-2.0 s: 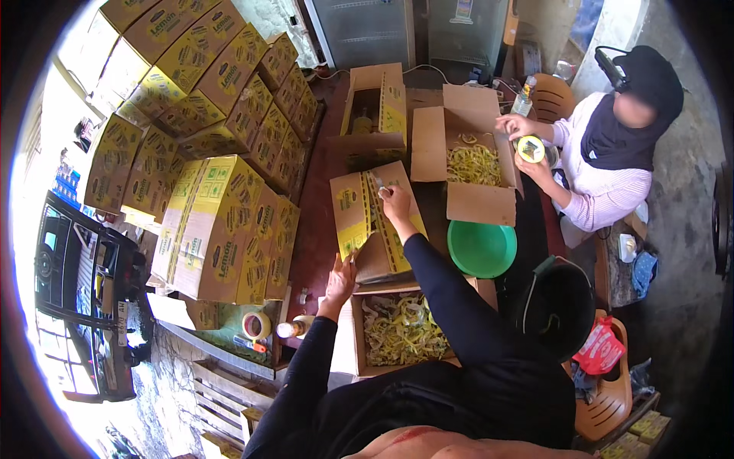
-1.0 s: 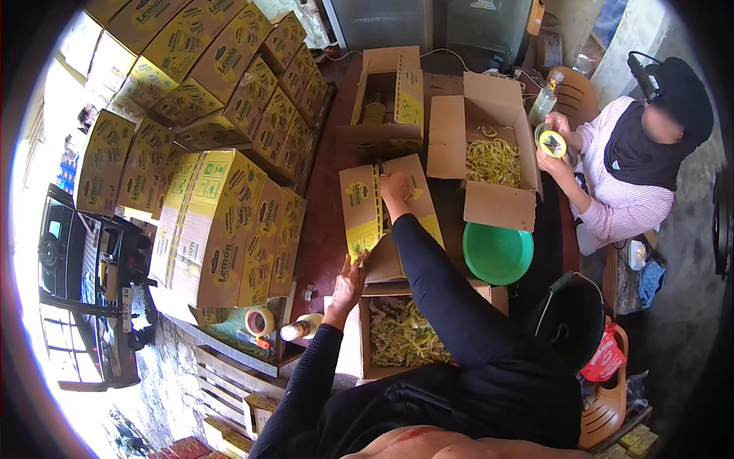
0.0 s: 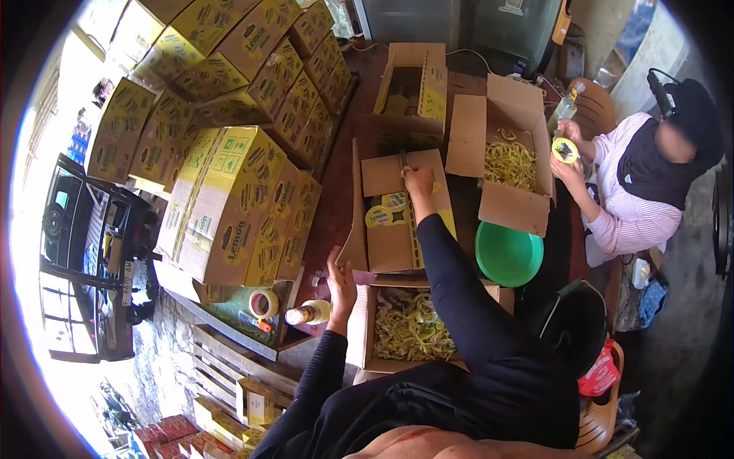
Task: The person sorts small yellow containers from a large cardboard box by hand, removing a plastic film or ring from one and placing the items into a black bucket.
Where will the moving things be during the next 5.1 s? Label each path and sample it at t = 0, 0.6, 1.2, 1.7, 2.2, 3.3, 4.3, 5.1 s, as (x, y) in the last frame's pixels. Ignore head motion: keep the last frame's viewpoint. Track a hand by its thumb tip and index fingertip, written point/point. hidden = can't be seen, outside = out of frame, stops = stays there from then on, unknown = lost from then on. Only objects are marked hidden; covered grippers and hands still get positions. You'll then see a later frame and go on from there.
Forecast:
small knife: (404, 165) (387, 182) (400, 175) (410, 149) (418, 145) hidden (400, 222) (464, 187)
left hand: (349, 265)/(348, 252) (351, 261)/(336, 241) (386, 240)/(365, 219) (379, 244)/(362, 226) (377, 244)/(361, 226) stops
right hand: (404, 167)/(407, 175) (381, 181)/(384, 186) (389, 177)/(393, 178) (419, 151)/(416, 147) (424, 142)/(418, 142) (439, 144)/(433, 143) (404, 227)/(405, 222) (474, 194)/(475, 189)

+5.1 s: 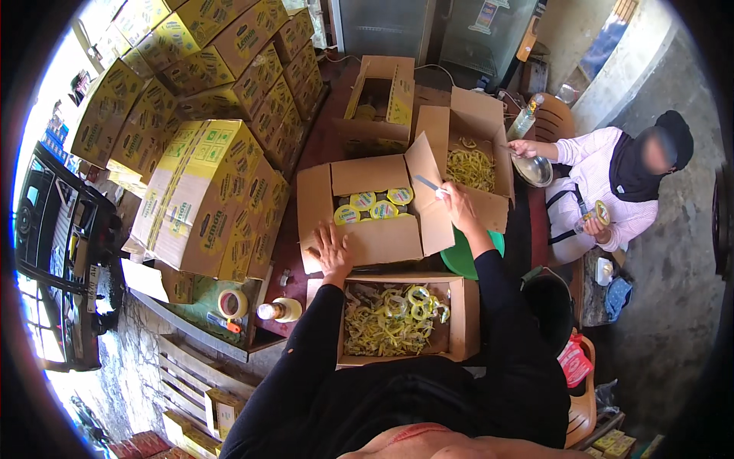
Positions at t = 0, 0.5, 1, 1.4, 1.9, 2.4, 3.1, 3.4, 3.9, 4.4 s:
small knife: (434, 187) (447, 203) (444, 207) (444, 201) (455, 236) (425, 342) (425, 346) (426, 362) (460, 340) (447, 332)
cardboard carton of sealed cups: (374, 211) (376, 210) (376, 207) (381, 213) (377, 236) stops
cardboard box of yellow plastic rings: (396, 319) (396, 319) (396, 319) (396, 319) (396, 319) (396, 319) (389, 316) (388, 326) (400, 279) (396, 286)
left hand: (345, 238)/(331, 222) (346, 236)/(331, 220) (355, 233)/(350, 214) (352, 237)/(349, 232) (363, 307)/(362, 286) (369, 333)/(363, 306) (360, 353)/(363, 353) (354, 364)/(359, 364) (342, 347)/(343, 351) (351, 335)/(358, 335)
right hand: (443, 193)/(444, 189) (451, 211)/(453, 207) (446, 208)/(447, 208) (448, 206)/(450, 207) (455, 246)/(460, 240) (428, 349)/(430, 345) (423, 355)/(423, 344) (428, 366)/(427, 360) (464, 344)/(460, 336) (451, 338)/(449, 331)

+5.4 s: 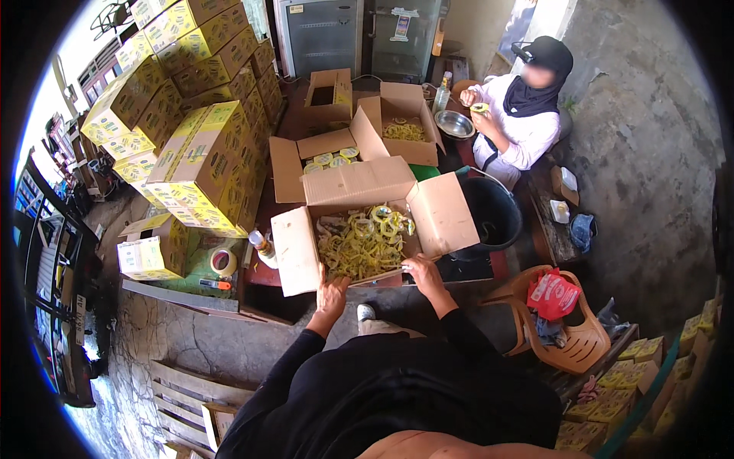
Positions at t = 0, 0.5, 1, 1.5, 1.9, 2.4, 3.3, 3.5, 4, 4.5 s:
small knife: (405, 266) (403, 277) (405, 282) (403, 284) (405, 284) (401, 284) (393, 265) (390, 264) (392, 260) (416, 252)
cardboard box of yellow plastic rings: (364, 239) (363, 246) (364, 252) (365, 256) (365, 257) (364, 257) (360, 248) (358, 247) stops
left hand: (343, 286)/(348, 281) (343, 296)/(351, 290) (345, 301)/(353, 295) (347, 302)/(351, 300) (339, 267)/(339, 257) (321, 227)/(326, 222) (318, 222)/(315, 215) (318, 226)/(312, 213) (347, 287)/(342, 273) (347, 288)/(341, 272)
right hand: (409, 270)/(404, 264) (408, 279)/(403, 273) (409, 283)/(405, 278) (408, 287)/(403, 280) (407, 286)/(404, 281) (404, 288)/(401, 282) (397, 267)/(393, 260) (395, 267)/(391, 261) (393, 266)/(391, 258) (422, 262)/(424, 257)

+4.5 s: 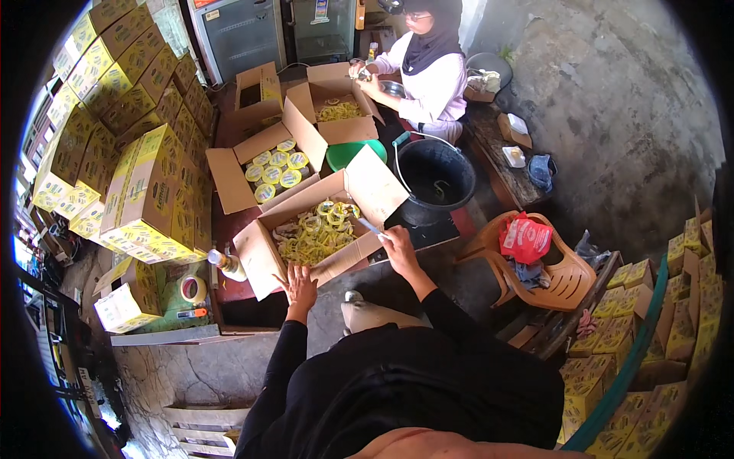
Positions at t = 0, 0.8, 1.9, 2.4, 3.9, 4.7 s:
small knife: (374, 229) (426, 176) (421, 187) (430, 190) (419, 185) (421, 182)
clear cup with yellow lid: (290, 178) (290, 178) (290, 178) (290, 178) (285, 176) (341, 187)
left hand: (317, 281)/(306, 266) (314, 290)/(302, 275) (307, 247)/(303, 244) (290, 187)/(279, 173) (293, 187)/(276, 173) (349, 193)/(341, 182)
right hand: (382, 237)/(383, 232) (428, 183)/(431, 181) (424, 193)/(427, 191) (430, 193)/(432, 191) (421, 191)/(423, 187) (425, 186)/(426, 185)

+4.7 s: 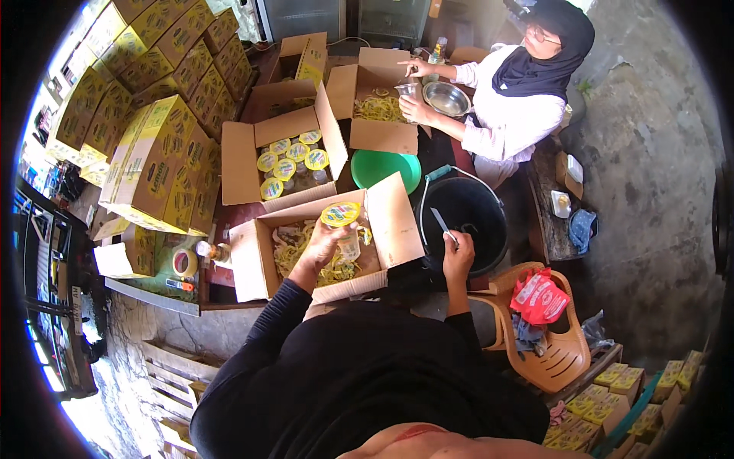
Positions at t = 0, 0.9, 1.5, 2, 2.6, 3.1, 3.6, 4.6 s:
small knife: (445, 227) (465, 225) (459, 227) (467, 235) (464, 234) (460, 230) (460, 231) (467, 248)
clear cup with yellow lid: (343, 223) (432, 223) (435, 223) (436, 230) (438, 234) (435, 230) (438, 231) (441, 232)
left hand: (353, 227)/(351, 207) (431, 240)/(433, 205) (434, 240)/(435, 207) (430, 247)/(437, 215) stops
right hand: (447, 234)/(450, 233) (475, 232)/(473, 224) (467, 232)/(465, 228) (475, 243)/(476, 239) (472, 239)/(472, 236) (467, 233)/(467, 232) (466, 234)/(465, 233) (473, 253)/(473, 248)

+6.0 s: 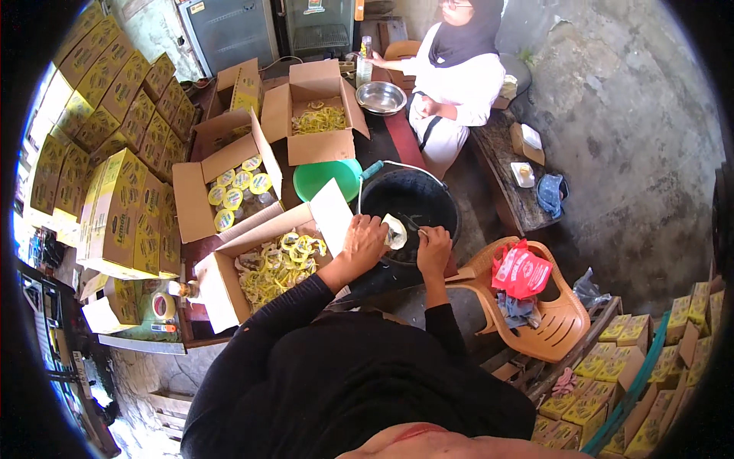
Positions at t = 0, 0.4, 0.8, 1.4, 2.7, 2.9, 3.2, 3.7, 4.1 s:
small knife: (417, 229) (415, 226) (416, 226) (420, 230) (376, 233) (379, 239) (379, 256) (417, 291) (426, 298)
clear cup with yellow lid: (392, 232) (396, 232) (398, 234) (391, 236) (306, 256) (306, 257) (296, 272) (283, 296) (288, 296)
left hand: (384, 248)/(381, 236) (387, 247)/(385, 234) (390, 252)/(390, 230) (388, 253)/(387, 226) (317, 269)/(300, 246) (319, 270)/(304, 247) (309, 285)/(296, 263) (298, 310)/(287, 287) (302, 310)/(292, 288)
right hand: (420, 233)/(422, 229) (420, 234)/(422, 229) (421, 233)/(422, 228) (423, 233)/(425, 229) (383, 240)/(383, 232) (385, 247)/(386, 240) (386, 264)/(388, 258) (418, 301)/(422, 295) (427, 306)/(432, 301)

